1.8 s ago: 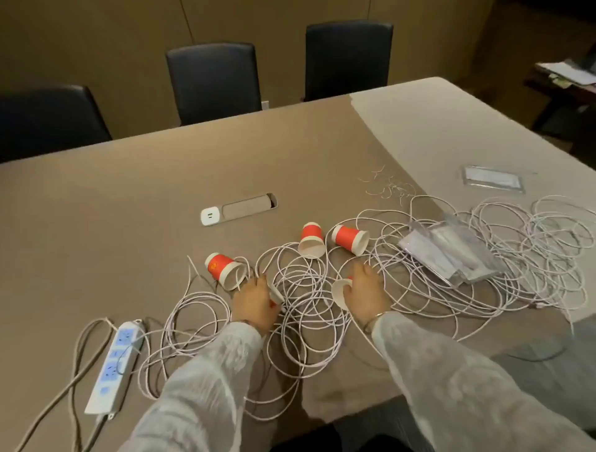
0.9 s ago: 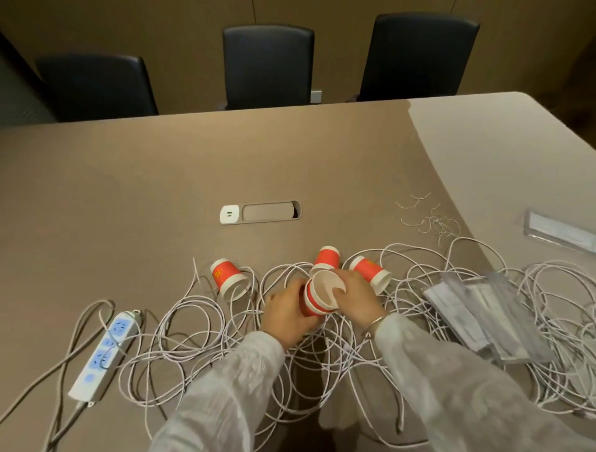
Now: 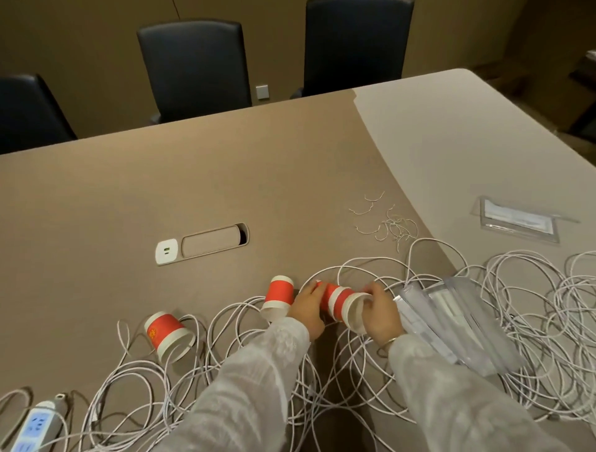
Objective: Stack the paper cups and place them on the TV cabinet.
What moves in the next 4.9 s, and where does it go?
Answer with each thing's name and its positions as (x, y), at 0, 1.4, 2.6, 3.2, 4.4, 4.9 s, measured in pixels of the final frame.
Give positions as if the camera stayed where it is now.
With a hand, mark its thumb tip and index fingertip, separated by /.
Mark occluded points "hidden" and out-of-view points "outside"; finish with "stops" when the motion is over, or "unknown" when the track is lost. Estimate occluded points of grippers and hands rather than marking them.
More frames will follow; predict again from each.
red and white paper cup: (355, 311) (275, 308) (233, 296) (392, 318) outside outside
red and white paper cup: (277, 298) hidden (223, 311) hidden hidden hidden
red and white paper cup: (169, 336) (169, 336) (203, 329) (381, 373) outside outside
left hand: (316, 316)/(325, 281) (252, 319)/(260, 308) (225, 338)/(213, 302) (391, 358)/(379, 331) outside outside
right hand: (369, 304)/(364, 293) (291, 296)/(281, 283) (244, 290)/(235, 287) (377, 341)/(395, 316) outside outside

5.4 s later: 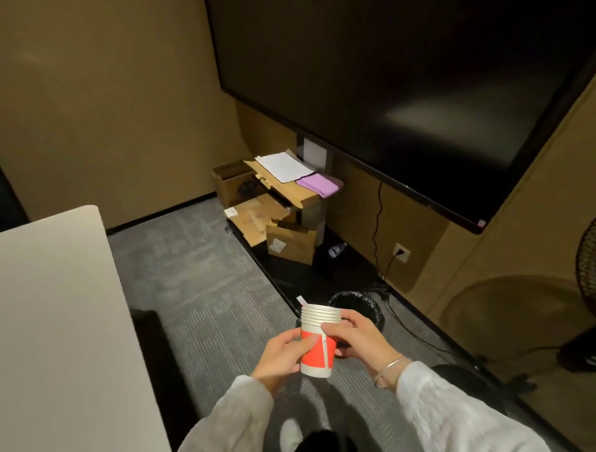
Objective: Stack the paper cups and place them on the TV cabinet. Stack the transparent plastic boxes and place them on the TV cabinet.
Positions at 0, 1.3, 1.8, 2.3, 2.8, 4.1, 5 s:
red and white paper cup: (320, 311) (299, 167) (297, 166) (297, 166) hidden hidden hidden
red and white paper cup: (318, 351) hidden hidden (294, 166) hidden hidden hidden
left hand: (317, 340)/(316, 335) (290, 172)/(294, 174) (285, 172)/(290, 176) (309, 206)/(311, 209) (271, 346)/(269, 354) outside outside
right hand: (322, 328)/(326, 315) (295, 174)/(305, 170) (294, 180)/(310, 181) (313, 215)/(322, 222) (244, 373)/(248, 390) outside outside

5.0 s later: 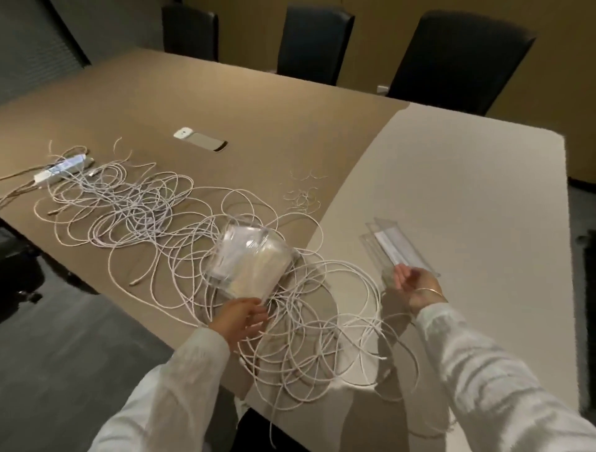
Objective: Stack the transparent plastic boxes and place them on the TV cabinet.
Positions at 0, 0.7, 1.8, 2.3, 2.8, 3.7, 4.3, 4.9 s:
single transparent plastic box: (400, 250) (320, 267) (306, 279) (299, 277) (289, 281) (301, 323) outside outside
stack of transparent plastic boxes: (250, 261) (249, 258) (289, 270) (281, 273) (276, 281) (285, 321) outside outside
left hand: (258, 310)/(262, 302) (249, 260)/(225, 224) (278, 267)/(274, 258) (260, 299)/(254, 279) (264, 279)/(260, 280) (284, 289)/(287, 280) outside outside
right hand: (406, 272)/(403, 267) (286, 278)/(283, 274) (290, 274)/(313, 279) (286, 298)/(302, 270) (274, 287)/(287, 268) (301, 294)/(317, 282) outside outside

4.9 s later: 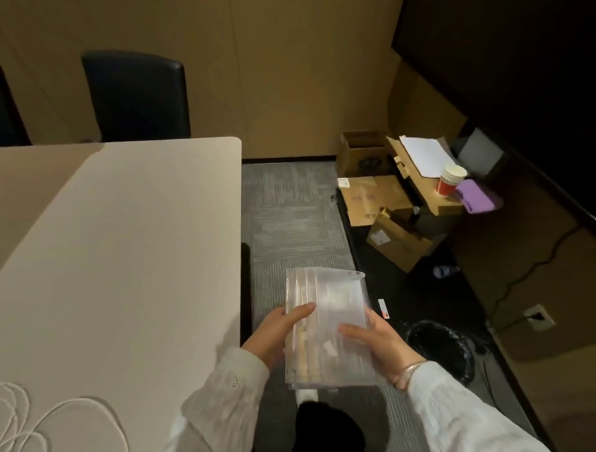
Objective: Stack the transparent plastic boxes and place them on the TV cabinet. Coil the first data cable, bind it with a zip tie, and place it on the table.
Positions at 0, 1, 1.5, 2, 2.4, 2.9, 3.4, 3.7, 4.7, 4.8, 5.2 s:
single transparent plastic box: (335, 326) (362, 139) (403, 125) (443, 128) (438, 140) (431, 146) (431, 148) (430, 131) hidden hidden hidden
stack of transparent plastic boxes: (326, 328) (356, 140) (398, 129) (437, 132) (435, 142) (429, 148) (430, 150) (429, 132) hidden hidden hidden
right hand: (334, 331)/(338, 309) (378, 133)/(368, 121) (413, 124)/(410, 126) (442, 132)/(452, 139) (438, 145)/(449, 147) (431, 152)/(442, 156) (430, 157)/(451, 159) (421, 137)/(444, 132) (206, 254)/(198, 254) (185, 311)/(174, 312) outside

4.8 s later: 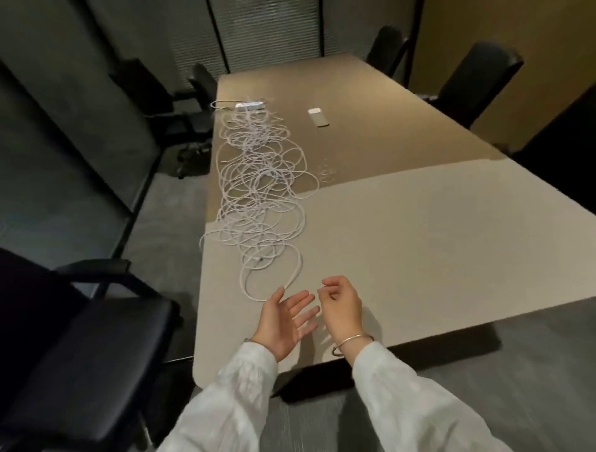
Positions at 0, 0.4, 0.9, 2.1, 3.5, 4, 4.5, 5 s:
white data cable: (261, 233) (261, 233) (261, 233) (221, 242) (285, 144) (261, 183) (265, 193) (282, 168)
left hand: (285, 288)/(309, 295) (153, 314)/(181, 314) (142, 265)/(151, 262) (189, 201)/(181, 209) (206, 100)/(214, 102) (202, 136)/(205, 141) (212, 148)/(206, 154) (215, 141)/(212, 146)
right hand: (326, 293)/(322, 285) (205, 303)/(203, 297) (182, 257)/(176, 252) (158, 229)/(156, 236) (212, 165)/(211, 165) (199, 138)/(198, 140) (212, 151)/(208, 151) (215, 198)/(215, 195)

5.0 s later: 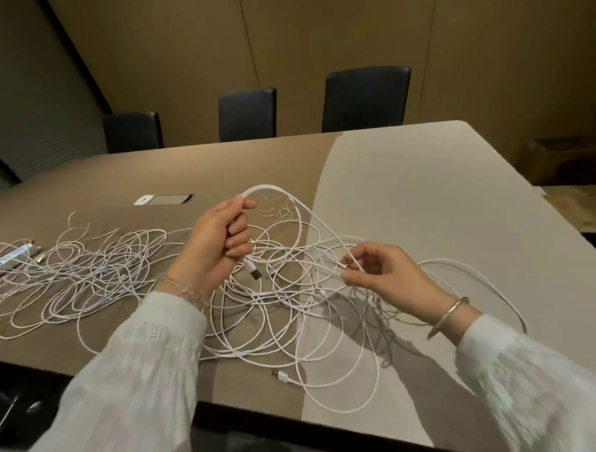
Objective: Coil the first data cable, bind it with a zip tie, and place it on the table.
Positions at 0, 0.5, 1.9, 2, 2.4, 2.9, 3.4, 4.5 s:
white data cable: (284, 210) (249, 280) (266, 250) (271, 238) (271, 198) (239, 166) (274, 193) (228, 157)
left hand: (242, 199)/(253, 205) (203, 294)/(222, 302) (269, 231)/(276, 244) (265, 220)/(274, 236) (260, 173)/(267, 190) (224, 141)/(229, 159) (258, 169)/(256, 187) (204, 149)/(214, 165)
right hand: (341, 276)/(344, 267) (339, 320)/(331, 321) (268, 244)/(272, 242) (278, 229)/(285, 227) (316, 253)/(311, 247) (371, 207)/(371, 196) (299, 204)/(291, 214) (298, 202)/(297, 216)

